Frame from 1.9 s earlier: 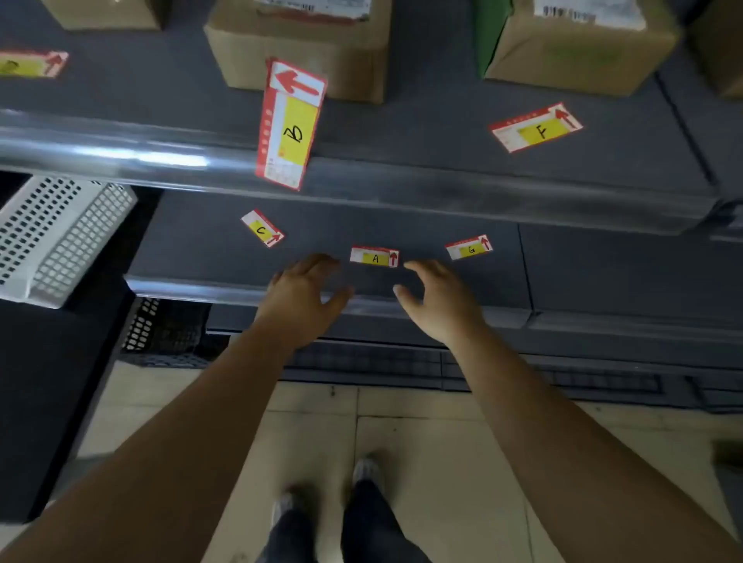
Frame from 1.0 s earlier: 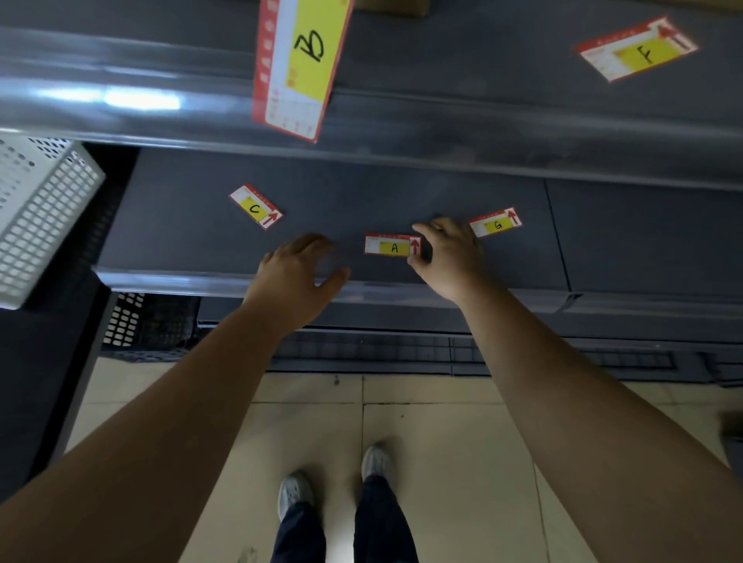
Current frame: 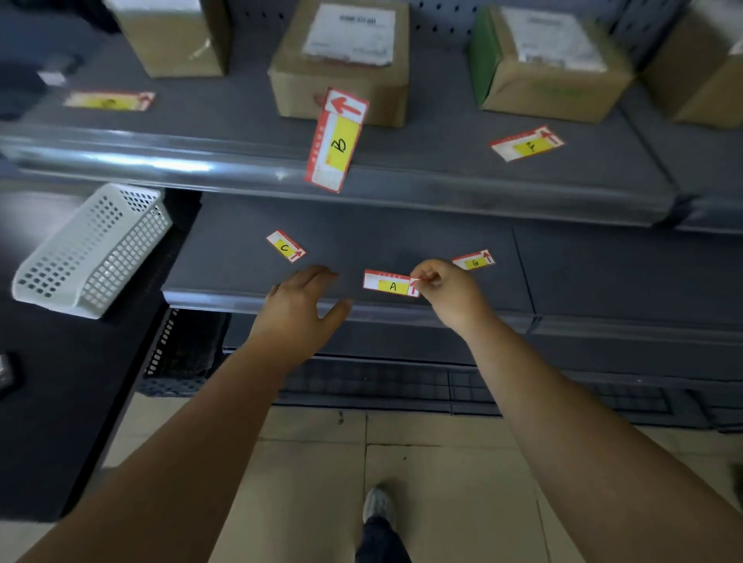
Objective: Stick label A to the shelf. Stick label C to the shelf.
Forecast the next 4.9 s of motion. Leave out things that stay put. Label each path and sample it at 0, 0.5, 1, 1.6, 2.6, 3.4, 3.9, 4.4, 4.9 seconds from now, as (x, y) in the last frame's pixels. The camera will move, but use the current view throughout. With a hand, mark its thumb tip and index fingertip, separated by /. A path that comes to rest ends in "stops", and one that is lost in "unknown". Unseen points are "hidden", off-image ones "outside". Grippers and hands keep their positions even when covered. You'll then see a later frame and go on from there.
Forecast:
red and yellow label A: (391, 283) (327, 352) (239, 218) (153, 115) (137, 142) stops
left hand: (345, 300)/(335, 275) (184, 408)/(183, 345) (124, 277)/(114, 227) (102, 183)/(94, 147) (96, 169)/(101, 154) (73, 197)/(66, 152) (10, 334)/(14, 257) (14, 550)/(89, 406) (268, 401)/(270, 331)
right hand: (418, 280)/(411, 279) (375, 350)/(362, 344) (285, 203)/(256, 194) (180, 84)/(163, 80) (135, 92)/(122, 104) (140, 128)/(133, 81) (129, 328)/(177, 258) (221, 525)/(274, 416) (371, 394)/(382, 328)

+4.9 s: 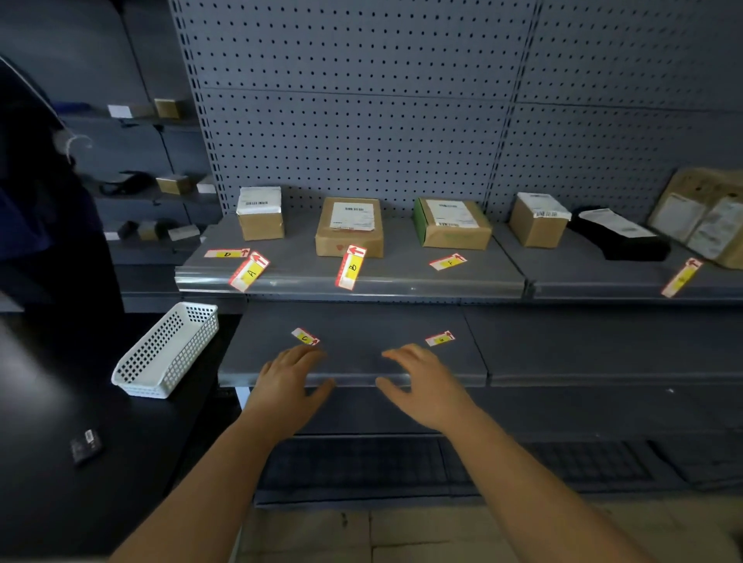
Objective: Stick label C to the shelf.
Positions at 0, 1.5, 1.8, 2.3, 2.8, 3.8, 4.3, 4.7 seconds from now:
red and yellow label C: (305, 337) (303, 335) (303, 344) (301, 353) (301, 357) (301, 359) (295, 353) (301, 349)
left hand: (330, 380)/(324, 356) (263, 356)/(262, 345) (263, 357)/(262, 347) (258, 363)/(258, 351) (257, 366)/(257, 355) (262, 364)/(263, 353) (267, 359)/(268, 335) (282, 354)/(284, 334)
right hand: (380, 377)/(382, 350) (302, 347)/(311, 341) (304, 351)/(311, 346) (306, 356)/(312, 346) (305, 359)/(310, 348) (305, 362)/(312, 351) (307, 348)/(304, 342) (313, 344)/(311, 335)

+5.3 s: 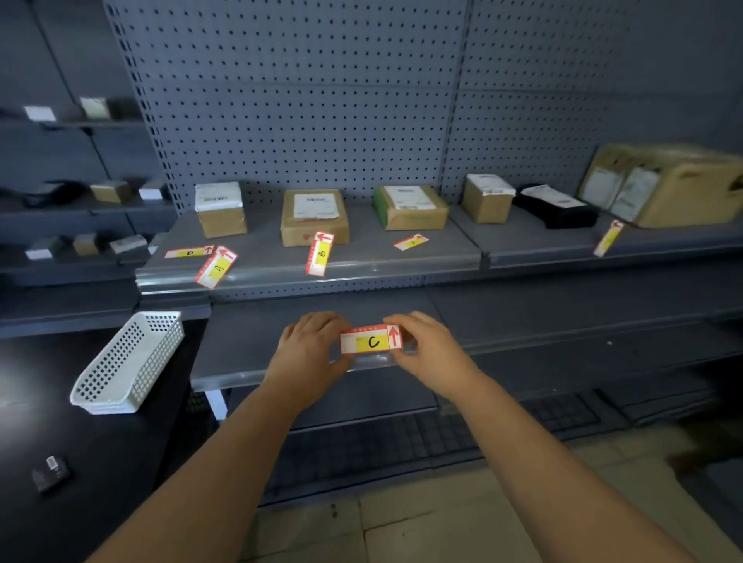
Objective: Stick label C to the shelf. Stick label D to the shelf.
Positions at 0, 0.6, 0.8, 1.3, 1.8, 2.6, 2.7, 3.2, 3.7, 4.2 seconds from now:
red and yellow label C: (371, 339) (432, 303) (430, 281) (440, 253) (449, 241) (446, 240) (445, 240) (439, 252) stops
left hand: (352, 353)/(350, 323) (416, 313)/(413, 286) (416, 290)/(411, 265) (417, 272)/(409, 249) (436, 275)/(425, 259) (434, 265)/(424, 253) (434, 266)/(423, 255) (439, 268)/(427, 250) (443, 277)/(429, 260) (434, 308)/(419, 286)
right hand: (391, 352)/(382, 320) (452, 312)/(445, 283) (448, 289)/(441, 262) (458, 249)/(451, 233) (466, 233)/(455, 221) (463, 230)/(452, 218) (462, 231)/(451, 219) (455, 237)/(439, 229) (475, 250)/(467, 231) (465, 298)/(455, 277)

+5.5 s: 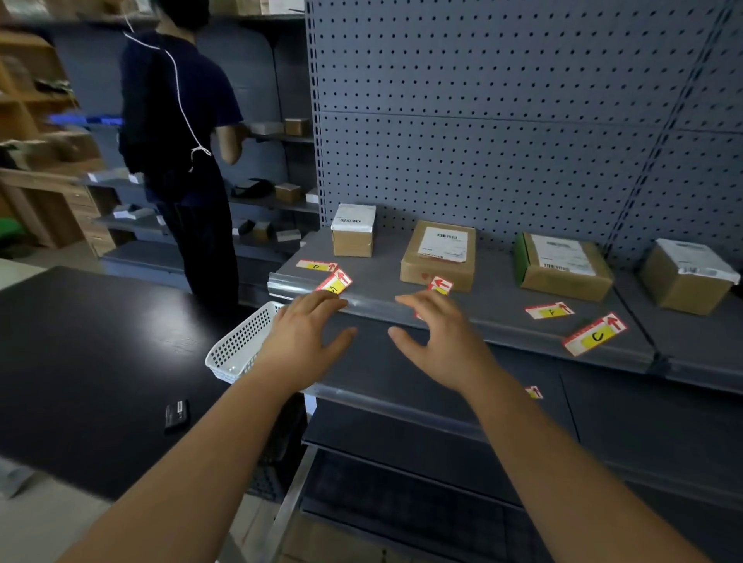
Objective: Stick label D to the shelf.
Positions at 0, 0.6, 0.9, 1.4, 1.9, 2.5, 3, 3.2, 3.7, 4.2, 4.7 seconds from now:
red and yellow label D: (316, 266) (316, 266) (316, 266) (316, 266) (316, 265) (316, 264) (321, 255) (325, 243) (346, 251) (467, 320) (679, 400)
left hand: (352, 328)/(345, 302) (298, 263)/(297, 245) (296, 265)/(297, 249) (303, 254)/(305, 239) (307, 261)/(311, 254) (308, 261)/(310, 252) (304, 248)/(312, 247) (305, 235)/(314, 228) (320, 243)/(331, 232) (449, 337)/(453, 289) (647, 411)/(657, 366)
right hand: (393, 327)/(396, 298) (334, 268)/(344, 246) (330, 275)/(340, 254) (333, 258)/(344, 240) (334, 244)/(345, 229) (333, 244)/(344, 229) (335, 243)/(347, 227) (338, 241)/(349, 223) (365, 266)/(365, 235) (500, 341)/(494, 302) (728, 440)/(715, 385)

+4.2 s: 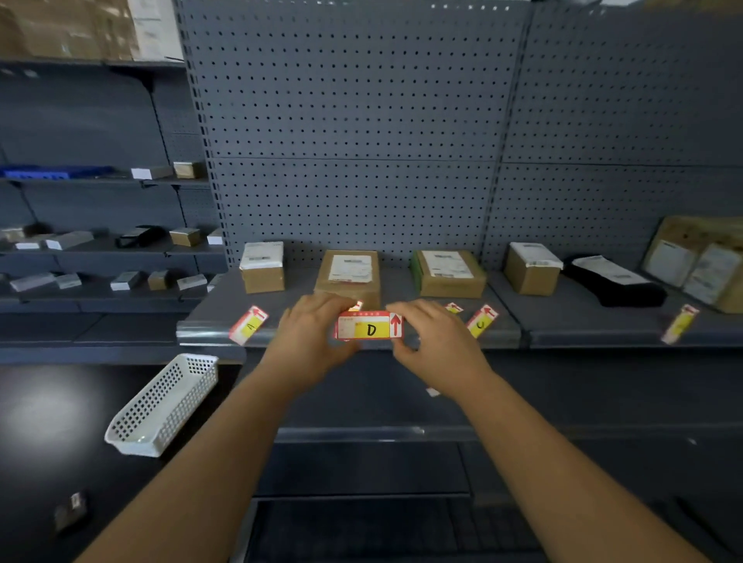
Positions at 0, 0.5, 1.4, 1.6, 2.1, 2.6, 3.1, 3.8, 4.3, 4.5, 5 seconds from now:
red and yellow label D: (369, 326) (524, 355) (609, 326) (601, 318) (600, 310) (594, 310) (603, 312) (604, 313) (597, 313) (591, 315) (577, 325)
left hand: (356, 344)/(354, 303) (505, 368)/(505, 334) (589, 337)/(582, 313) (577, 346)/(569, 325) (576, 347)/(564, 332) stops
right hand: (397, 339)/(388, 308) (554, 375)/(540, 339) (631, 325)/(622, 309) (621, 312)/(606, 302) (618, 300)/(603, 293) (613, 300)/(598, 293) (623, 303)/(607, 295) (624, 303)/(608, 294) (616, 302)/(600, 294) (609, 303)/(594, 293) (594, 313)/(577, 301)

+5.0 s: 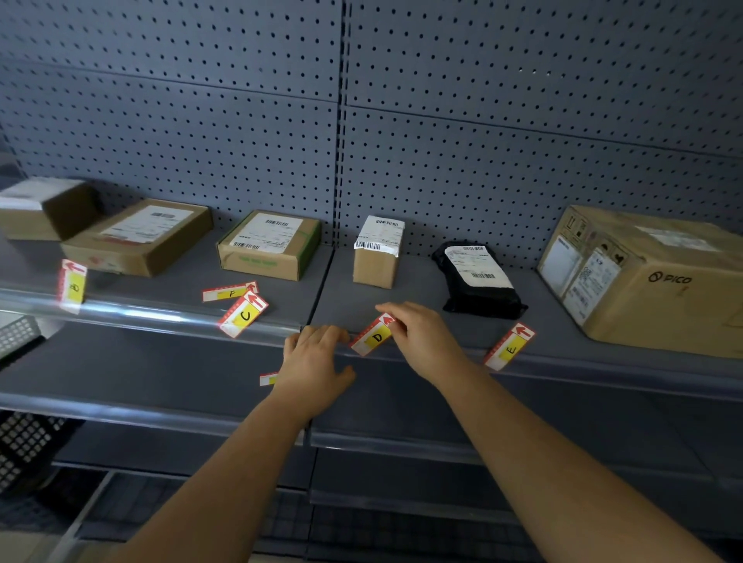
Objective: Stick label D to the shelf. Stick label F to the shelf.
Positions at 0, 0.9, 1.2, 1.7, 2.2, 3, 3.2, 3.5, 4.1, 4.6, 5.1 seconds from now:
left hand: (349, 364)/(349, 337) (322, 425)/(317, 381) (265, 559)/(262, 481) outside/(102, 530) outside (161, 283)/(166, 255) (182, 271)/(186, 245) (205, 283)/(206, 266) (215, 298)/(211, 287) stops
right hand: (393, 322)/(378, 304) (372, 428)/(382, 379) (333, 534)/(343, 456) outside/(206, 511) outside/(20, 474) (196, 286)/(219, 255) (216, 273)/(237, 245) (236, 270)/(255, 246) stops

